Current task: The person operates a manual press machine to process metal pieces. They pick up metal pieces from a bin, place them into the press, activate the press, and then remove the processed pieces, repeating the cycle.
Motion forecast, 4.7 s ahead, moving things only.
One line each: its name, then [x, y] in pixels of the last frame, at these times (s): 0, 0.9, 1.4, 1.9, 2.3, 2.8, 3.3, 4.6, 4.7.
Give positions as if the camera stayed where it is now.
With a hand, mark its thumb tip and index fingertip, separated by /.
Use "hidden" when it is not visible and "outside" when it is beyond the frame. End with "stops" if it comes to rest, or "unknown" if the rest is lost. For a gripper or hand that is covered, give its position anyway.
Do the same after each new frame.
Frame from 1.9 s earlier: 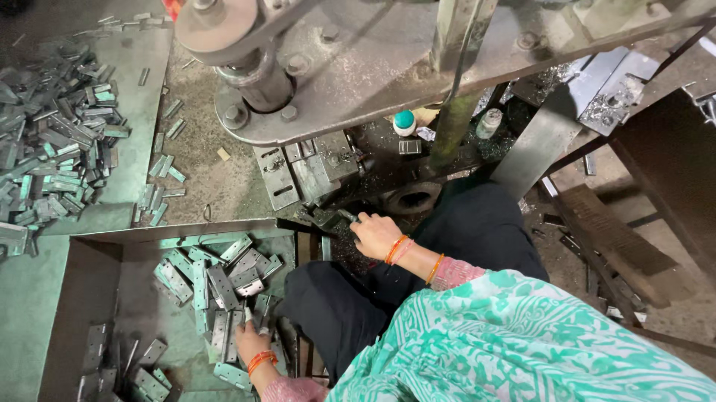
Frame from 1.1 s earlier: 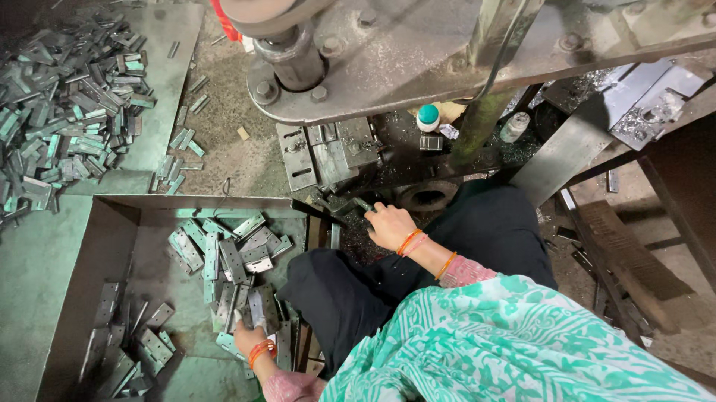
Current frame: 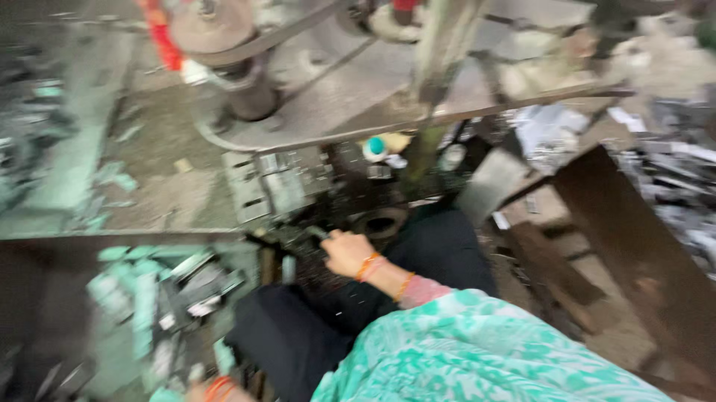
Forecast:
press lever with dark grip: [320, 234] [330, 247] [330, 247] [330, 247] [330, 247] [330, 247] [319, 245] [324, 254] [322, 254]
steel hinge: [192, 360] [197, 376] [166, 386] [232, 228] [289, 187] [275, 181] stops
left hand: [194, 359]/[169, 368] [202, 386]/[170, 393] [167, 390]/outside [228, 244]/[213, 226] [312, 215]/[314, 200] [286, 212]/[288, 188] [276, 210]/[283, 195] [277, 205]/[272, 196] [278, 205]/[272, 195]
right hand: [331, 261]/[332, 251] outside outside [404, 351]/[387, 351] [391, 317]/[377, 315] [332, 274]/[322, 255] [336, 279]/[329, 263] [349, 284]/[333, 265] [346, 282]/[333, 264]

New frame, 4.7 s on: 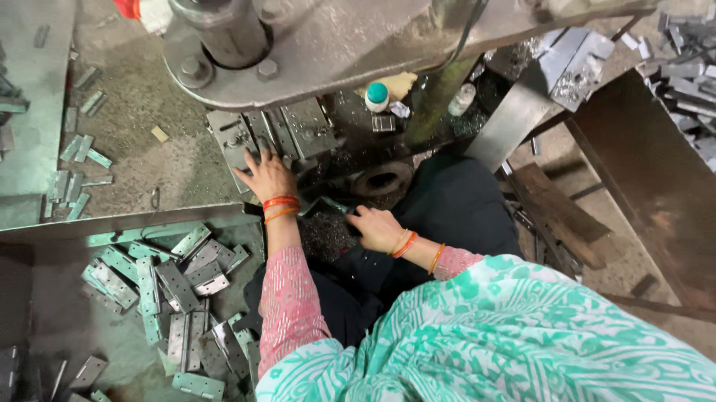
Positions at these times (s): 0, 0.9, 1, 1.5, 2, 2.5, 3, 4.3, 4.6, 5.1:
press lever with dark grip: [342, 209] [330, 201] [326, 202] [344, 211] [349, 218] [329, 201] [348, 216] [334, 200] [352, 216] [333, 200]
steel hinge: [270, 134] [267, 126] [271, 126] [271, 125] [271, 129] [274, 123] [276, 126] [269, 116] [266, 127] [266, 131]
left hand: [282, 162]/[274, 152] [289, 151]/[280, 149] [286, 151]/[279, 147] [286, 149]/[274, 142] [289, 152]/[281, 152] [283, 145]/[277, 134] [289, 148]/[276, 135] [278, 138]/[272, 137] [277, 136]/[263, 118] [283, 157]/[275, 153]
right hand: [364, 236]/[349, 219] [358, 225]/[350, 211] [354, 219]/[346, 207] [368, 235]/[354, 218] [365, 241]/[350, 222] [359, 225]/[349, 208] [369, 239]/[352, 222] [359, 226]/[348, 210] [368, 244]/[351, 225] [352, 224]/[340, 212]

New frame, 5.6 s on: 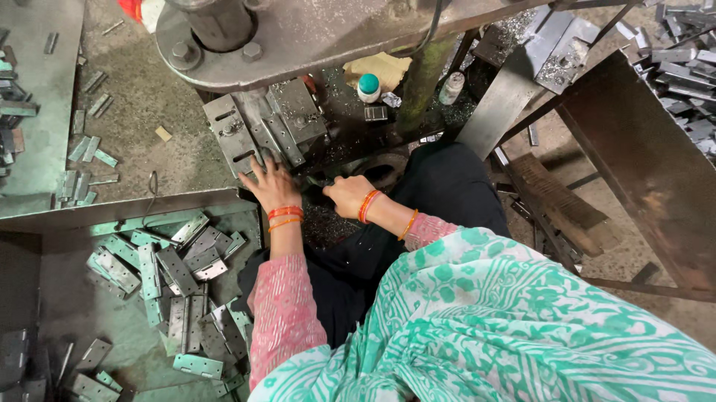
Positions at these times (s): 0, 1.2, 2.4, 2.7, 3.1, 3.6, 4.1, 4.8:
press lever with dark grip: [320, 184] [325, 182] [345, 194] [330, 178] [343, 191] [346, 192] [332, 178] [328, 170]
steel hinge: [274, 143] [297, 119] [278, 119] [276, 116] [271, 110] [271, 100] [270, 100] hidden
left hand: [290, 179]/[278, 163] [270, 140]/[265, 127] [286, 150]/[278, 126] [285, 142]/[278, 127] [281, 136]/[273, 123] [283, 123]/[278, 119] [284, 119]/[269, 111] [237, 212]/[226, 207]
right hand: [341, 205]/[330, 195] [320, 124]/[329, 105] [363, 222]/[348, 204] [355, 201]/[346, 183] [359, 217]/[346, 199] [361, 219]/[348, 202] [353, 199]/[343, 182] [347, 185]/[338, 167]

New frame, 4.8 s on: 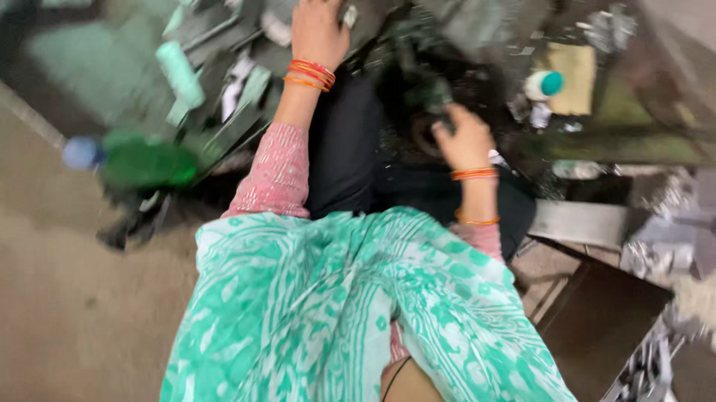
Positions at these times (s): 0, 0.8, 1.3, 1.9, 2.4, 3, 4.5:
steel hinge: [232, 132] [222, 126] [220, 123] [225, 82] [235, 127] [235, 80] [477, 9]
left hand: [346, 24]/[344, 6] [253, 117]/[242, 97] [250, 114]/[240, 95] [223, 81]/[220, 46] [241, 126]/[227, 105] [228, 86]/[220, 63] [430, 49]/[450, 23]
right hand: [435, 129]/[448, 108] [441, 117]/[452, 99] [442, 117]/[451, 100] [437, 121]/[447, 104] [424, 128]/[434, 113] [407, 126]/[419, 111] [417, 144]/[427, 124]

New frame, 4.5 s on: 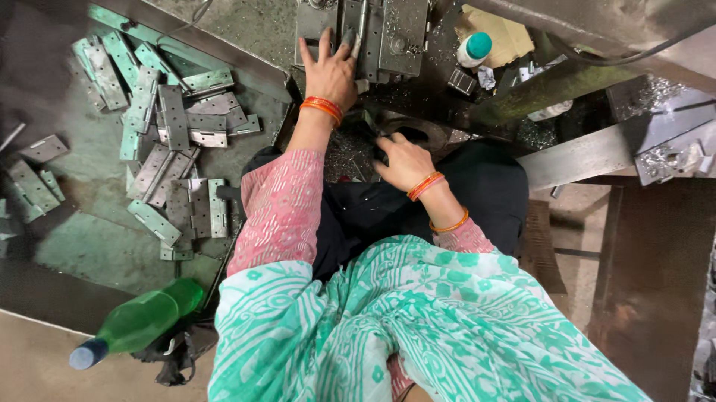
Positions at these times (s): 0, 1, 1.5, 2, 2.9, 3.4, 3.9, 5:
press lever with dark grip: [375, 131] [381, 140] [382, 151] [381, 130] [383, 152] [380, 128] [377, 131] [388, 132]
steel hinge: [361, 36] [365, 26] [362, 19] [367, 11] [363, 5] [364, 14] [362, 46] [364, 40]
left hand: [348, 80]/[353, 49] [355, 50]/[352, 32] [361, 45]/[353, 33] [362, 31]/[363, 20] [363, 21]/[361, 7] [364, 44]/[358, 27] [357, 84]/[353, 67] [351, 54]/[347, 25]
right hand: [380, 169]/[381, 146] [385, 176]/[382, 150] [380, 184]/[376, 160] [388, 168]/[387, 144] [376, 181]/[373, 160] [385, 165]/[385, 140] [380, 163]/[380, 137] [385, 90]/[381, 73]

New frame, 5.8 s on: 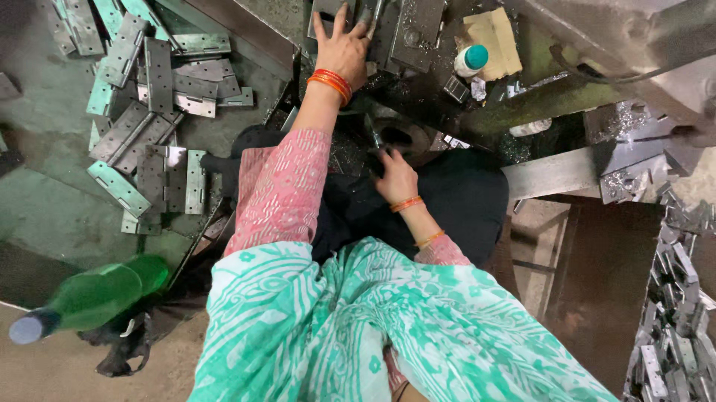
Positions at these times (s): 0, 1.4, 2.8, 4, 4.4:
press lever with dark grip: [378, 142] [375, 146] [378, 145] [382, 107] [379, 106]
steel hinge: [374, 25] [375, 24] [382, 13] hidden hidden
left hand: [370, 66]/[372, 26] [375, 61]/[375, 24] [381, 18]/[382, 10] unknown
right hand: [373, 175]/[376, 149] [366, 174]/[369, 154] [370, 175]/[370, 152] [386, 138]/[387, 118] [383, 138]/[385, 118]

